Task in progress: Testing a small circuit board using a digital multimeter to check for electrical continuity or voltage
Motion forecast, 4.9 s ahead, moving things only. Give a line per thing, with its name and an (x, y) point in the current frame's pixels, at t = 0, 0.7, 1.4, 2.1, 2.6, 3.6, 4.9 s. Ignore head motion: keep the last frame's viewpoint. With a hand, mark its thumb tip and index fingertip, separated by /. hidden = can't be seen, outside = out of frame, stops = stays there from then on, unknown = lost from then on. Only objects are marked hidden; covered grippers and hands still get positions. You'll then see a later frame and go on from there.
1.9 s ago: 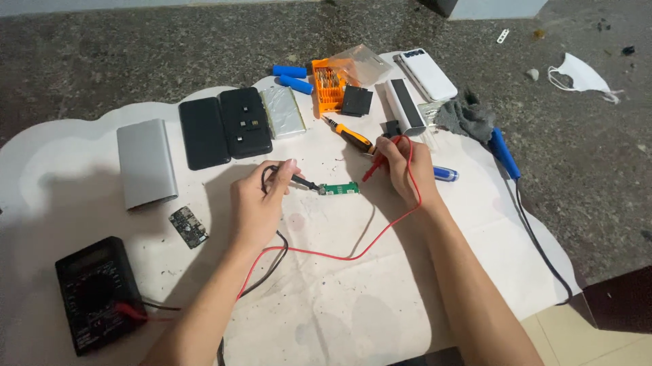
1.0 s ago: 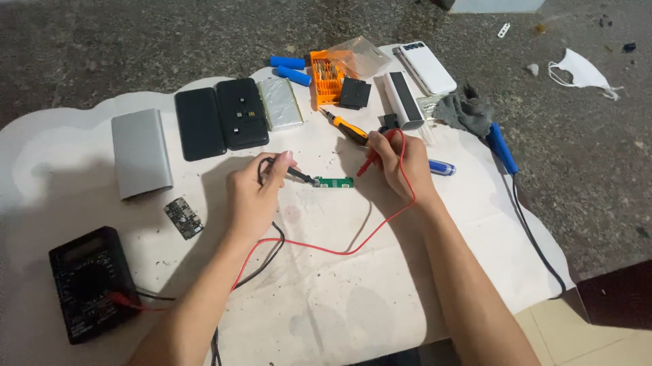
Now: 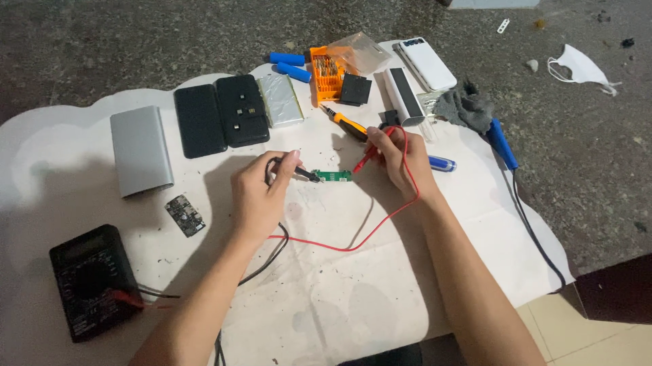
small green circuit board: (332, 176) (332, 175) (326, 163) (326, 168) (326, 175) stops
red multimeter probe: (369, 154) (365, 156) (364, 156) (360, 151) (357, 156) (354, 157) (362, 154)
left hand: (296, 153)/(297, 164) (295, 153)/(296, 162) (301, 155)/(298, 162) (293, 150)/(292, 159) (279, 147)/(287, 166) (302, 150)/(301, 163) (285, 145)/(286, 153)
right hand: (367, 130)/(368, 151) (364, 133)/(368, 158) (361, 134)/(363, 156) (362, 128)/(362, 150) (357, 136)/(360, 160) (350, 135)/(353, 161) (351, 143)/(354, 156)

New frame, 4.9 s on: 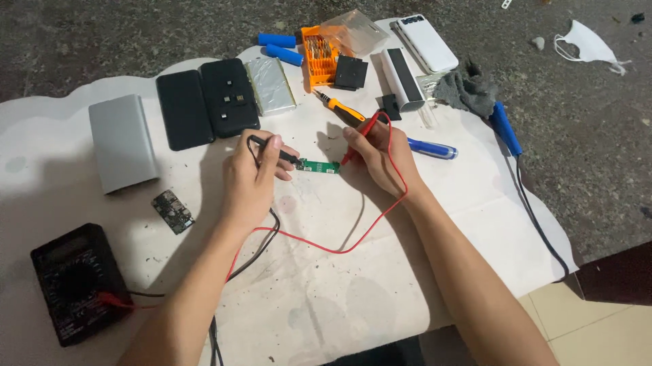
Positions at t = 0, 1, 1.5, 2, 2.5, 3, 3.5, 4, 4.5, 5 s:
small green circuit board: (319, 167) (318, 159) (317, 159) (321, 154) (323, 154) (323, 175) (329, 171) (322, 166) (320, 168) (319, 172)
black multimeter probe: (282, 155) (279, 153) (279, 154) (278, 154) (295, 156) (289, 155) (298, 166) (296, 163) (299, 151) (296, 153)
left hand: (274, 136)/(276, 144) (270, 136)/(272, 141) (272, 137)/(273, 142) (272, 140)/(272, 145) (289, 141)/(290, 147) (282, 140)/(285, 146) (294, 147)/(295, 156) (288, 145)/(291, 152) (289, 142)/(298, 144) (284, 143)/(292, 146)
right hand: (346, 131)/(349, 145) (353, 122)/(356, 139) (350, 124)/(352, 138) (348, 128)/(353, 140) (330, 137)/(330, 145) (321, 155)/(324, 164) (355, 127)/(356, 140) (347, 128)/(346, 141) (339, 131)/(338, 136) (340, 135)/(338, 140)

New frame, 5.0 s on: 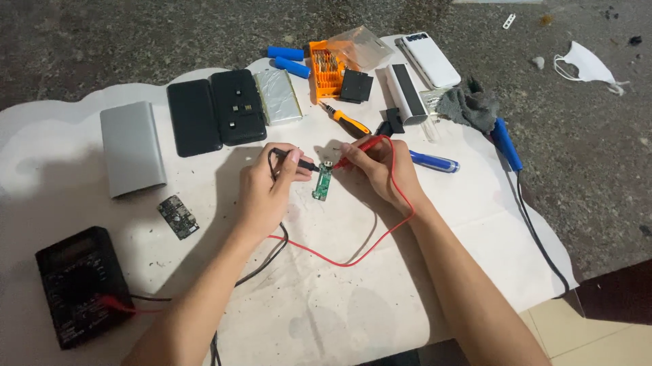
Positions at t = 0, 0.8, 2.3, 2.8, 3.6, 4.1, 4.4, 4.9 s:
small green circuit board: (323, 182) (316, 190) stops
black multimeter probe: (302, 163) (294, 167) (292, 169) (291, 169) (290, 169) (291, 168) (291, 169) (297, 182)
red multimeter probe: (357, 153) (350, 157) (344, 157) (342, 161) (344, 156) stops
left hand: (290, 153)/(297, 156) (286, 153)/(290, 161) (292, 162)/(290, 163) (291, 161)/(289, 165) (290, 158)/(288, 164) (290, 156)/(286, 162) (289, 158)/(286, 165) (299, 167)/(297, 177)
right hand: (345, 146)/(342, 152) (328, 158)/(325, 163) (326, 155)/(325, 160) (326, 156)/(325, 164) (330, 150)/(328, 159) stops

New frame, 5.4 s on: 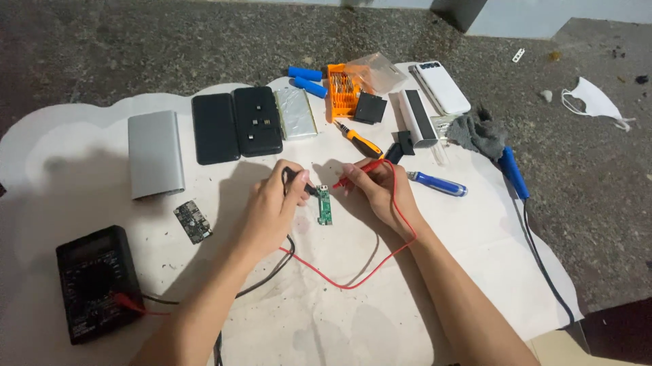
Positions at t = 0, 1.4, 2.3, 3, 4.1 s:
left hand: (304, 175)/(303, 183) (307, 175)/(306, 179) (317, 180)/(314, 183) (306, 174)/(306, 181) (311, 178)/(310, 180)
right hand: (344, 165)/(340, 175) (338, 171)/(335, 178) (335, 179)/(333, 186) (339, 169)/(339, 182) (335, 175)/(333, 182)

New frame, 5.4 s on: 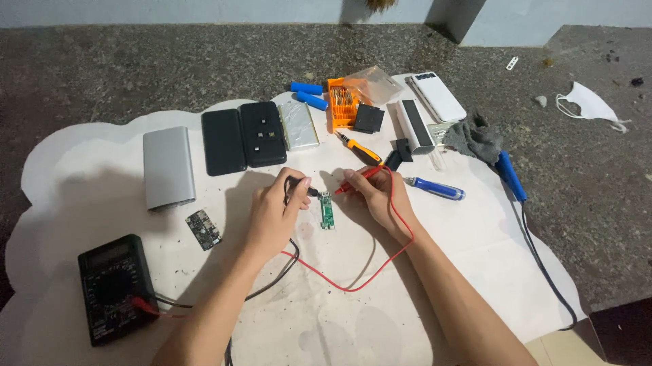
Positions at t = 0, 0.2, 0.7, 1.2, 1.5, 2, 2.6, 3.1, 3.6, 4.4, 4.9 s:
red multimeter probe: (356, 181) (356, 181) (354, 182) (355, 183) (355, 197) (357, 184) stops
left hand: (309, 180)/(305, 187) (308, 179)/(305, 187) (305, 179)/(304, 187) (305, 176)/(302, 187) (322, 193)/(318, 192) (321, 192)/(318, 189) (323, 195)/(317, 193) (320, 192)/(314, 191) (320, 191)/(315, 191) (316, 187)/(311, 190) (311, 184)/(308, 189)
right hand: (346, 174)/(344, 186) (342, 172)/(339, 184) (339, 177)/(336, 183) (341, 181)/(338, 185) (333, 194)/(333, 193) (339, 179)/(339, 185) (337, 180)/(336, 185) (338, 178)/(337, 186) (343, 173)/(346, 190) (344, 176)/(348, 196) (343, 177)/(347, 195)

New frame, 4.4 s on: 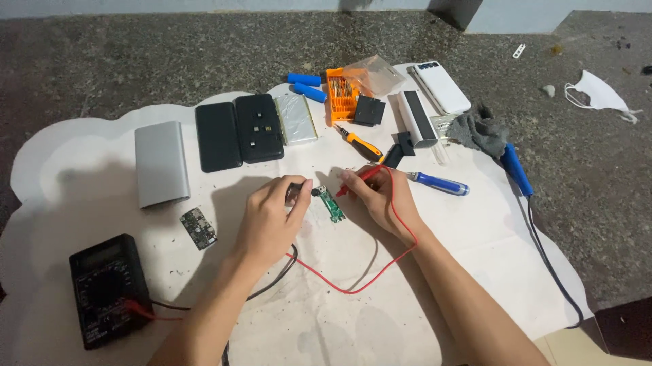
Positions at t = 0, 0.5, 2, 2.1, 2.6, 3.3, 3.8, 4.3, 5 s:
black multimeter probe: (304, 189) (304, 189) (297, 193) (298, 193) (300, 193) (314, 197) (315, 196) (305, 193) (307, 192)
red multimeter probe: (357, 180) (355, 181) (353, 193) (354, 192) (357, 186) (357, 185) (357, 185) stops
left hand: (313, 184)/(307, 187) (308, 181)/(304, 186) (297, 173)/(293, 190) (297, 173)/(293, 189) (302, 175)/(298, 189) (318, 184)/(315, 195) (319, 185)/(319, 195) (306, 178)/(304, 189) (309, 178)/(305, 191)
right hand: (342, 171)/(347, 192) (341, 173)/(346, 191) (334, 197)/(340, 205) (338, 193)/(342, 204) (340, 183)/(344, 194) (339, 182)/(344, 195) (337, 183)/(341, 197) (339, 182)/(340, 193) (333, 184)/(333, 193)

